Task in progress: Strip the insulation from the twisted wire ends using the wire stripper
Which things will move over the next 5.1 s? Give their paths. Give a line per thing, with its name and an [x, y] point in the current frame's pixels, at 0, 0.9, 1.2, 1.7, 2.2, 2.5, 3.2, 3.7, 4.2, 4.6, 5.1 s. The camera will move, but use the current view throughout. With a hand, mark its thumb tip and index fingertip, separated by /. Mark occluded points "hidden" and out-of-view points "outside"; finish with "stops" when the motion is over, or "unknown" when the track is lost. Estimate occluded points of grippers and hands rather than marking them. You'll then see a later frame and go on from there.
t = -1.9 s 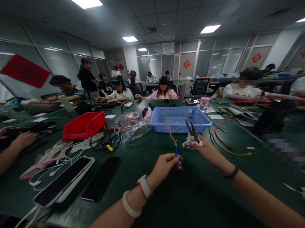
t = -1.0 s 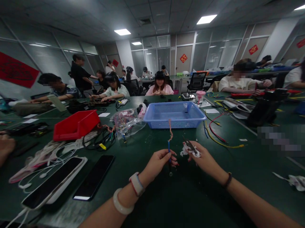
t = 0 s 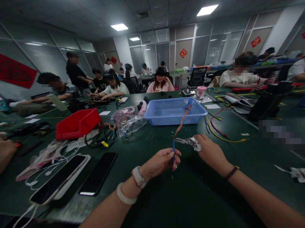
blue wire with twisted copper end: [174, 138] [177, 141] [177, 141] [178, 141] [178, 140] [179, 139] [174, 143] [172, 140] [172, 140] [172, 140] [168, 137]
wire stripper wrapped in white tissue: [191, 142] [191, 145] [191, 146] [191, 145] [192, 146] [193, 149] [187, 154] [183, 153] stops
left hand: [176, 153]/[180, 155] [178, 155]/[181, 157] [177, 154]/[180, 155] [176, 151]/[177, 157] [175, 150]/[178, 157] [174, 150]/[179, 156] [170, 147]/[174, 154] [169, 144]/[173, 149] [169, 144]/[172, 149] [167, 144]/[171, 147] [165, 143]/[168, 144]
right hand: [199, 146]/[194, 139] [198, 148]/[192, 143] [197, 149]/[191, 144] [198, 149]/[191, 143] [196, 149]/[191, 147] [192, 151]/[196, 156] [189, 166]/[188, 175] [184, 162]/[177, 166] [183, 169]/[177, 171] [185, 168]/[177, 171] [187, 170]/[179, 170]

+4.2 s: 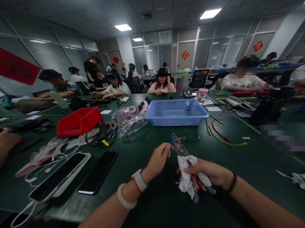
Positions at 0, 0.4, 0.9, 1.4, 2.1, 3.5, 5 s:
blue wire with twisted copper end: [173, 141] [173, 141] [169, 138] [173, 138] [181, 147] [180, 150] [175, 155]
wire stripper wrapped in white tissue: [184, 155] [184, 156] [184, 157] [200, 136] [195, 142] [190, 146] [191, 148]
left hand: [170, 145]/[173, 150] [168, 145]/[172, 149] [166, 144]/[170, 145] [167, 143]/[171, 146] [176, 152]/[178, 159] [176, 154]/[179, 161] [178, 158]/[182, 162]
right hand: [184, 171]/[178, 173] [186, 170]/[177, 172] [188, 171]/[180, 172] [193, 146]/[188, 143] [202, 145]/[197, 134] [199, 145]/[192, 136] [198, 143]/[195, 141]

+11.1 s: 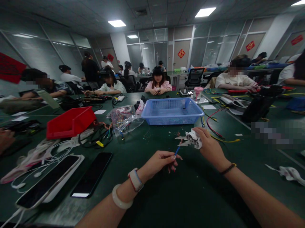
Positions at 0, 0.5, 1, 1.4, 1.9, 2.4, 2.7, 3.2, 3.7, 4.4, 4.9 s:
blue wire with twisted copper end: [179, 148] [177, 154] [177, 152] [178, 152] [178, 152] [179, 150] [177, 152] [176, 153] [177, 150] [177, 151] [178, 153]
wire stripper wrapped in white tissue: [191, 139] [185, 145] [184, 147] [185, 148] stops
left hand: [177, 158]/[181, 159] [178, 160]/[181, 159] [181, 164]/[183, 162] [180, 165]/[183, 162] [179, 162]/[183, 160] [178, 160]/[182, 159] [178, 161]/[181, 160] [177, 157]/[180, 157] stops
right hand: [201, 142]/[193, 130] [198, 146]/[188, 133] [194, 144]/[189, 140] [192, 147]/[189, 145] [192, 149]/[188, 151] [191, 150]/[187, 150] [190, 149]/[185, 146] [190, 148]/[184, 142] [195, 145]/[186, 136] [194, 144]/[186, 136] [194, 143]/[188, 139]

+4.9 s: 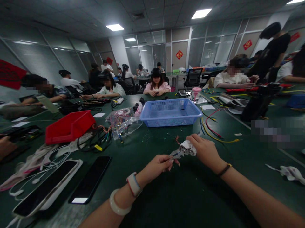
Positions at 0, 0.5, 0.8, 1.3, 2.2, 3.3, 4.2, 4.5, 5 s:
blue wire with twisted copper end: [176, 155] [176, 154] [176, 152] [176, 154] [175, 156] [177, 156] [176, 156] [177, 158] [182, 157]
wire stripper wrapped in white tissue: [185, 149] [186, 148] [187, 146] [186, 148] [185, 150] [185, 150] [187, 152] [188, 154] [190, 145]
left hand: [175, 160]/[178, 164] [174, 157]/[177, 166] [173, 154]/[175, 163] [173, 156]/[177, 165] [174, 159]/[178, 165] [174, 158]/[178, 166] [174, 160]/[179, 163] [175, 162]/[181, 164] [177, 163]/[182, 166]
right hand: [192, 145]/[186, 141] [196, 145]/[186, 135] [197, 145]/[188, 133] [195, 145]/[187, 135] [195, 144]/[189, 140] [194, 146]/[186, 139] [191, 149]/[188, 147] [189, 152]/[187, 153] [195, 144]/[191, 142]

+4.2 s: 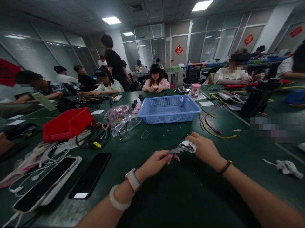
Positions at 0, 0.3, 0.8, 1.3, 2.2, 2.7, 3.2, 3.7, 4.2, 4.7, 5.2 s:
blue wire with twisted copper end: [174, 152] [175, 154] [181, 152] [183, 154] [176, 145] [164, 132] [166, 130] [167, 132] [168, 130] [167, 135] [165, 133]
wire stripper wrapped in white tissue: [185, 148] [187, 149] [189, 141] [182, 114] [189, 111] [189, 143] [195, 131] [180, 140] [181, 146] [182, 154] [179, 153]
left hand: [173, 156]/[178, 159] [174, 158]/[180, 160] [175, 158]/[180, 162] [176, 160]/[182, 163] [172, 153]/[176, 154] [158, 139]/[160, 144] [160, 140]/[159, 145] [162, 141]/[162, 147] [164, 143]/[165, 151] [164, 146]/[166, 153] [165, 144]/[166, 147]
right hand: [190, 144]/[186, 143] [188, 148]/[186, 148] [193, 140]/[189, 138] [179, 122]/[180, 120] [185, 120]/[185, 116] [194, 140]/[194, 124] [201, 136]/[197, 126] [191, 146]/[182, 137] [185, 149]/[185, 150] [184, 166]/[183, 169] [180, 163]/[179, 165]

